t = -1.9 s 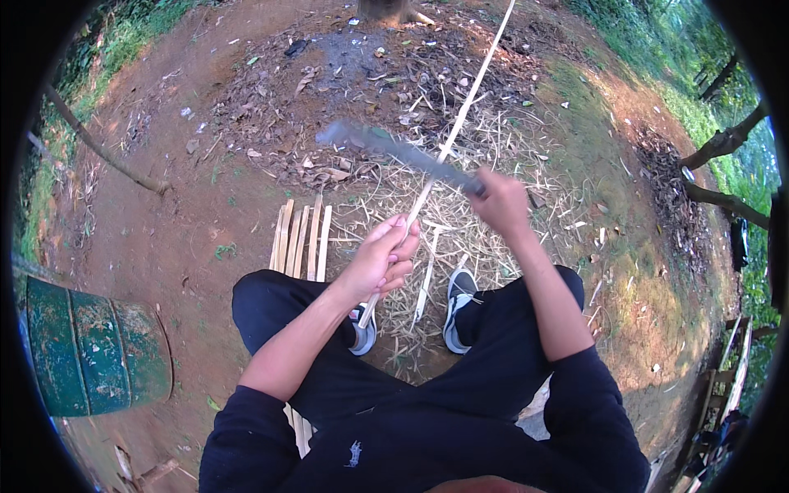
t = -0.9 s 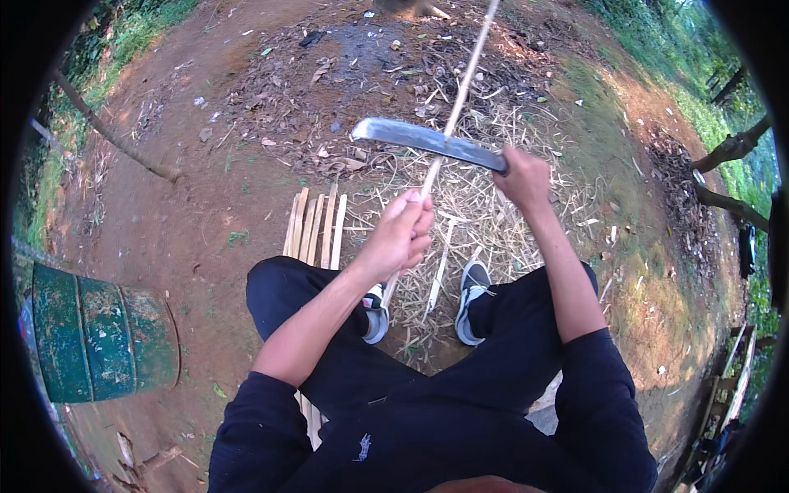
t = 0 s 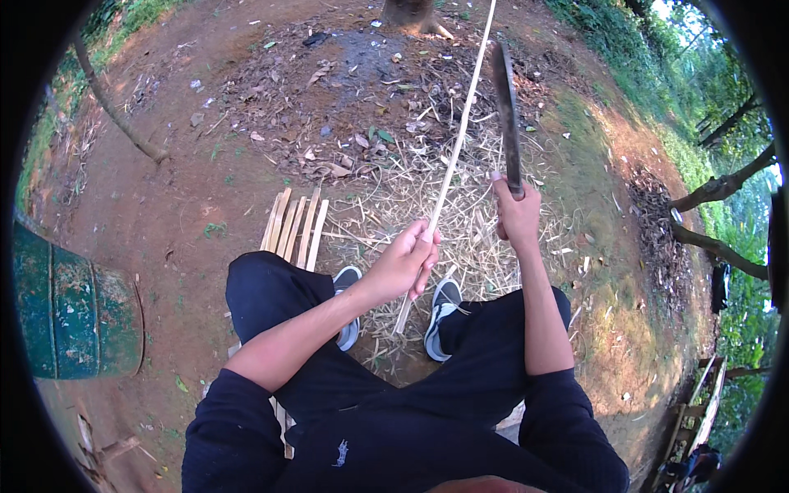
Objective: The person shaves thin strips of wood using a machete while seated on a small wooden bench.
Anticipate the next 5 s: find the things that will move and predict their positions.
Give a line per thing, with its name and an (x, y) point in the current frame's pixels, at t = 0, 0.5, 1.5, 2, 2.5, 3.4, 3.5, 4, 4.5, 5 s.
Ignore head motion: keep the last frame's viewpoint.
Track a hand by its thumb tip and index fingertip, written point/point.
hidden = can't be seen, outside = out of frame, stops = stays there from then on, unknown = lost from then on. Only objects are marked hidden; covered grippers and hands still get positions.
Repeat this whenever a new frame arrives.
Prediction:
machete: (510, 136) (503, 141) (547, 118) (528, 114) (386, 191) (392, 173) (388, 169) (436, 155) (441, 162) (409, 184)
long thin wood strip: (456, 150) (479, 171) (334, 191) (368, 196) (398, 208) (383, 196) (385, 195) (373, 210) (364, 222) (354, 210)
left hand: (432, 233)/(438, 244) (444, 249)/(438, 249) (391, 205)/(382, 202) (396, 188)/(378, 193) (410, 206)/(411, 218) (402, 192)/(400, 202) (403, 193)/(400, 204) (390, 202)/(390, 212) (384, 211)/(381, 222) (374, 204)/(374, 217)
right hand: (493, 177)/(493, 188) (464, 190)/(472, 193) (515, 177)/(522, 180) (524, 180)/(533, 187) (437, 221)/(454, 215) (442, 207)/(457, 202) (435, 210)/(450, 205) (466, 197)/(481, 202) (471, 204)/(481, 207) (457, 224)/(467, 220)

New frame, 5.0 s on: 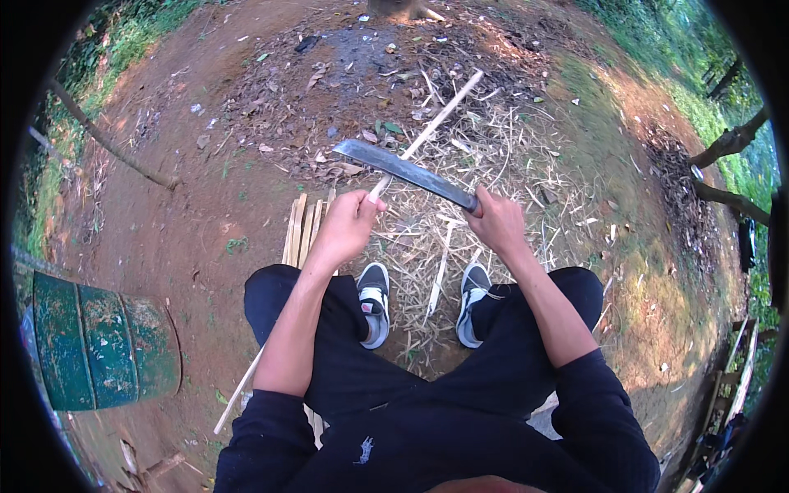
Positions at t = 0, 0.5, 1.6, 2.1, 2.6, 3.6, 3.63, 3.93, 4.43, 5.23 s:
machete: (417, 175) (419, 162) (502, 148) (577, 167) (458, 140) (380, 192) (381, 193) (374, 196) (362, 188) (392, 153)
long thin wood strip: (362, 210) (382, 221) (370, 234) (336, 233) (380, 233) (407, 214) (406, 214) (405, 216) (404, 213) (384, 209)
left hand: (381, 201)/(384, 214) (399, 209)/(402, 220) (398, 223)/(399, 232) (378, 206)/(379, 219) (402, 216)/(403, 230) (417, 211)/(422, 214) (415, 210)/(421, 213) (408, 212)/(413, 221) (410, 208)/(419, 216) (395, 194)/(407, 210)
right hand: (471, 209)/(481, 203) (474, 202)/(483, 201) (523, 185)/(531, 189) (578, 180)/(579, 184) (487, 193)/(495, 193) (444, 218)/(461, 210) (446, 218)/(462, 209) (442, 220)/(455, 212) (433, 218)/(446, 209) (446, 208)/(458, 203)

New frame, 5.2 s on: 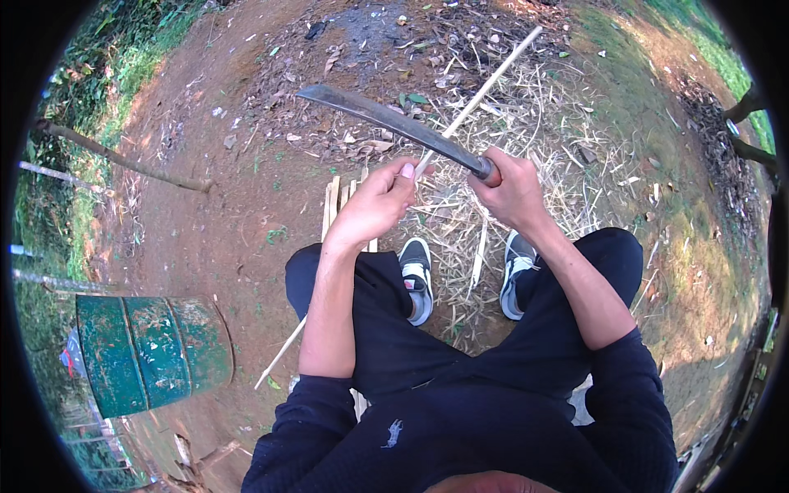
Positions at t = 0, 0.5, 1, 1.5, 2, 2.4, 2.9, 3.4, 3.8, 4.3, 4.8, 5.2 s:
machete: (407, 127) (375, 167) (404, 142) (426, 122) (420, 166) (436, 177) (509, 106) (609, 112) (584, 133) (574, 91) (484, 86) (565, 77)
long thin wood strip: (404, 187) (415, 187) (413, 171) (413, 170) (425, 189) (417, 198) (400, 216) (398, 213) (396, 205) (393, 186) (378, 186) (365, 186)
left hand: (413, 171)/(430, 185) (423, 193)/(428, 198) (428, 165)/(441, 176) (421, 167)/(432, 179) (423, 185)/(431, 199) (417, 204)/(423, 213) (418, 211)/(421, 223) (404, 201)/(410, 218) (416, 195)/(423, 197) (409, 167)/(404, 176) (397, 167)/(388, 176) (379, 169)/(379, 167)
right hand: (472, 178)/(484, 171) (456, 187)/(465, 181) (482, 160)/(489, 160) (488, 148)/(502, 158) (499, 149)/(509, 157) (509, 155)/(518, 161) (549, 141)/(556, 147) (595, 139)/(596, 147) (565, 137)/(571, 146) (566, 116)/(578, 137) (537, 136)/(551, 141) (552, 124)/(560, 145)

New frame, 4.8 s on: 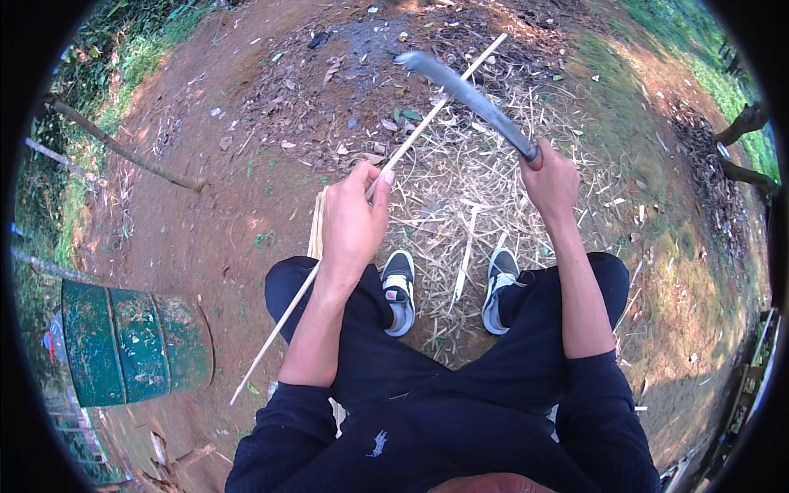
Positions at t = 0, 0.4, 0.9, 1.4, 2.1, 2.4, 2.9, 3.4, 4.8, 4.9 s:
machete: (478, 104) (557, 98) (381, 157) (383, 173) (432, 139) (455, 120) (495, 113) (587, 140) (395, 172) (385, 174)
long thin wood strip: (370, 191) (357, 192) (393, 197) (399, 198) (386, 205) (382, 204) (377, 219) (374, 220) (393, 197) (395, 201)
left hand: (389, 174)/(380, 183) (372, 175)/(372, 174) (409, 187)/(413, 187) (415, 189)/(418, 190) (408, 185)/(410, 189) (401, 189)/(406, 187) (399, 197)/(404, 197) (397, 201)/(403, 204) (407, 189)/(418, 199) (412, 190)/(423, 201)
right hand: (526, 154)/(539, 159) (542, 142)/(548, 163) (449, 194)/(466, 188) (453, 198)/(466, 189) (490, 171)/(500, 172) (505, 155)/(512, 161) (534, 155)/(541, 158) (571, 147)/(573, 156) (467, 198)/(474, 191) (460, 200)/(467, 194)

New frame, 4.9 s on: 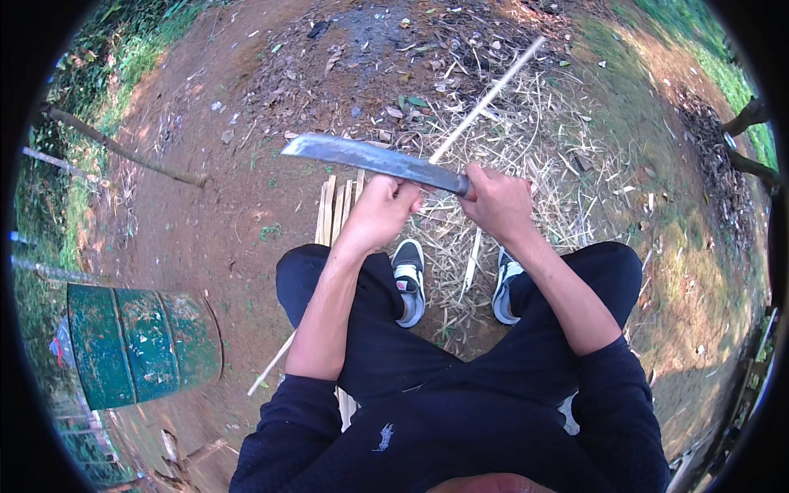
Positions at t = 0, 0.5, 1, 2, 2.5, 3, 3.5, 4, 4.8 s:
machete: (392, 163) (416, 150) (451, 129) (496, 105) (479, 104) (422, 117) (441, 107) (425, 124) (437, 109)
left hand: (421, 179)/(433, 190) (427, 179)/(438, 191) (407, 176)/(420, 189) (406, 183)/(416, 190) (415, 173)/(425, 179) (429, 176)/(434, 186) (429, 173)/(432, 179) (427, 164)/(425, 169) (427, 157)/(425, 164)
right hand: (470, 189)/(478, 183) (491, 167)/(502, 168) (511, 152)/(521, 158) (547, 145)/(554, 148) (508, 158)/(520, 158) (484, 171)/(499, 167) (498, 167)/(513, 163) stops

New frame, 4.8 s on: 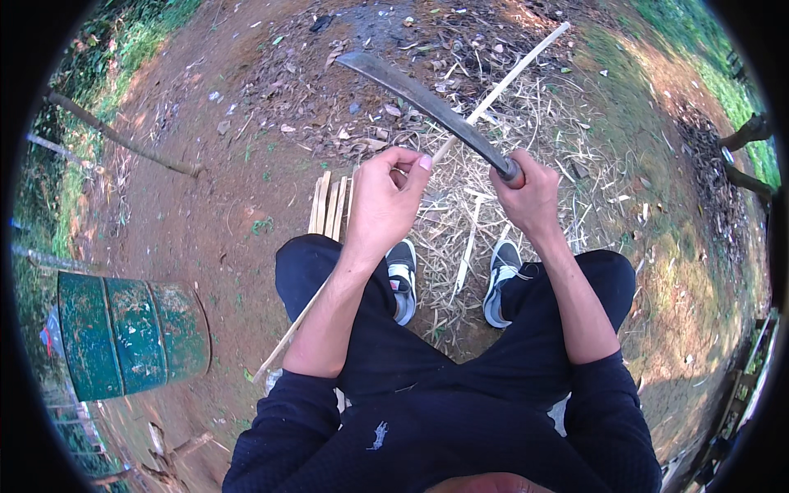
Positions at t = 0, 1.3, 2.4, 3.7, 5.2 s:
machete: (438, 111) (383, 155) (393, 164) (407, 162) (531, 78)
left hand: (426, 159)/(423, 166) (429, 181)/(433, 196) (422, 187)/(428, 198) (425, 175)/(432, 195) (429, 171)/(427, 174)
right hand: (493, 171)/(509, 171) (453, 194)/(469, 188) (466, 195)/(475, 186) (486, 170)/(495, 172) (502, 128)/(498, 131)

